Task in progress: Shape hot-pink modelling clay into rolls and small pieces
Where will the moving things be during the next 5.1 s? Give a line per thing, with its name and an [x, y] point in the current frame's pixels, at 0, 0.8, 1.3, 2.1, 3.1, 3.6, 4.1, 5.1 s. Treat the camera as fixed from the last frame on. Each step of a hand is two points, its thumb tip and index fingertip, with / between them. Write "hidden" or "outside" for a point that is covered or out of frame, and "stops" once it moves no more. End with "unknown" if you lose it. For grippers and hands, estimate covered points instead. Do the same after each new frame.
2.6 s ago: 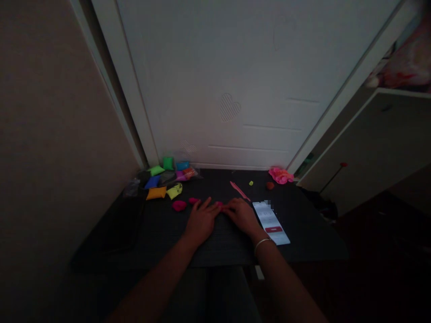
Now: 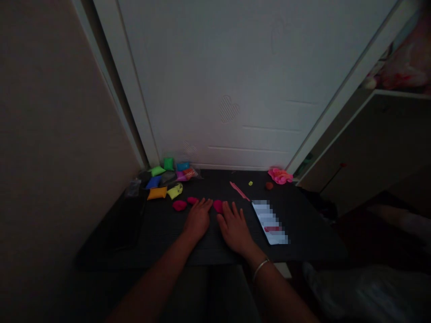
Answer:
left hand: [205, 212]/[213, 201] [204, 212]/[213, 200] [205, 212]/[213, 200] [205, 211]/[212, 197] [215, 201]/[214, 198] [220, 208]/[217, 203] stops
right hand: [219, 217]/[222, 204] [215, 216]/[217, 204] [219, 214]/[221, 201] [222, 214]/[223, 205] [218, 207]/[215, 205] [219, 204]/[218, 207] stops

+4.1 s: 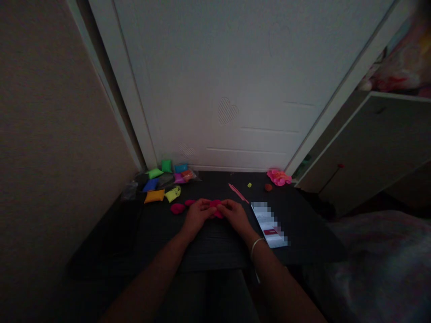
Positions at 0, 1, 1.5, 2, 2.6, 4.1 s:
left hand: [218, 209]/[213, 205] [218, 209]/[214, 207] [213, 204]/[208, 197] [217, 208]/[215, 205] [214, 203]/[210, 202] [218, 210]/[215, 205]
right hand: [218, 207]/[217, 207] [218, 205]/[217, 208] [217, 207]/[216, 205] [219, 205]/[218, 201] [217, 209]/[217, 197] [217, 206]/[216, 205]

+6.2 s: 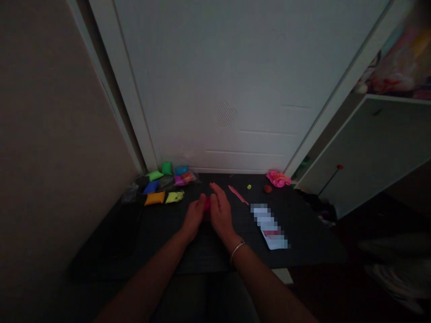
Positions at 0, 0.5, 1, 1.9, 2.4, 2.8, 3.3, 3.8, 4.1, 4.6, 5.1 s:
hot-pink clay piece: [207, 205] hidden hidden hidden hidden hidden hidden [207, 211] [200, 204] [201, 199] [201, 200]
left hand: [208, 197]/[214, 204] [197, 199]/[207, 194] [206, 204]/[215, 195] [193, 194]/[205, 186] unknown
right hand: [213, 196]/[209, 187] [208, 196]/[204, 204] unknown

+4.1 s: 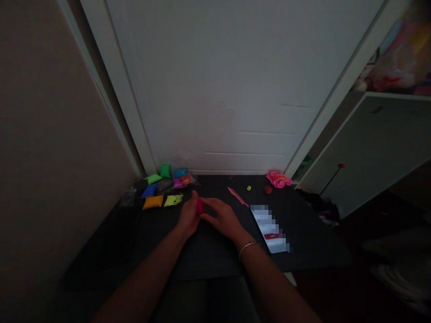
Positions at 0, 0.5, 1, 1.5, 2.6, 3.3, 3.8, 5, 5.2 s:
left hand: [194, 191]/[202, 201] [206, 201]/[203, 198] [208, 205]/[205, 199] [207, 205]/[201, 198] [207, 205]/[203, 198] [208, 203]/[203, 199] [207, 204]/[201, 200] [203, 200]/[206, 199] [209, 205]/[207, 202]
right hand: [203, 215]/[201, 200] [207, 210]/[205, 202] [209, 210]/[206, 207] [207, 211]/[204, 201] [207, 211]/[204, 202] [208, 211]/[205, 203] [209, 209]/[205, 208] [219, 198]/[217, 196] [220, 198]/[218, 196]

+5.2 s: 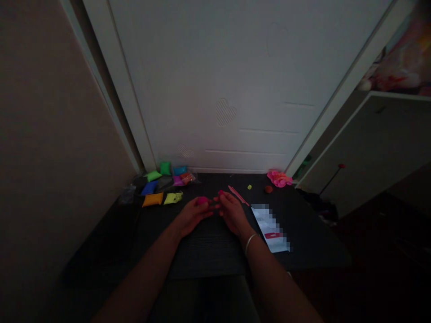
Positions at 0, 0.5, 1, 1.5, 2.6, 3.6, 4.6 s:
left hand: [209, 204]/[207, 200] [210, 210]/[203, 199] [203, 196]/[205, 191] [208, 202]/[209, 203] [210, 205]/[210, 202] [209, 203]/[209, 202] [211, 207]/[211, 200]
right hand: [221, 196]/[219, 194] [224, 194]/[223, 194] [218, 198]/[217, 188] [210, 208]/[207, 196] [211, 208]/[206, 202] stops

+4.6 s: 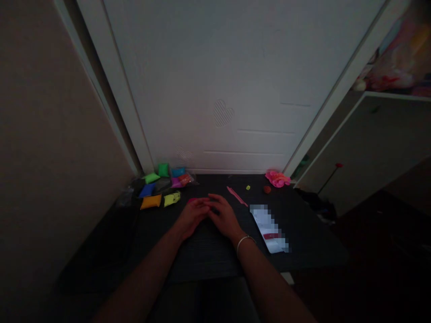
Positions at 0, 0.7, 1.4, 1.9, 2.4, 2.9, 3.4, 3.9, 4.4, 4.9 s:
right hand: [209, 211]/[204, 204] [210, 209]/[204, 203] [209, 208]/[204, 201] [208, 209]/[203, 199] [208, 209]/[205, 204] [208, 210]/[206, 203] [211, 206]/[207, 201] stops

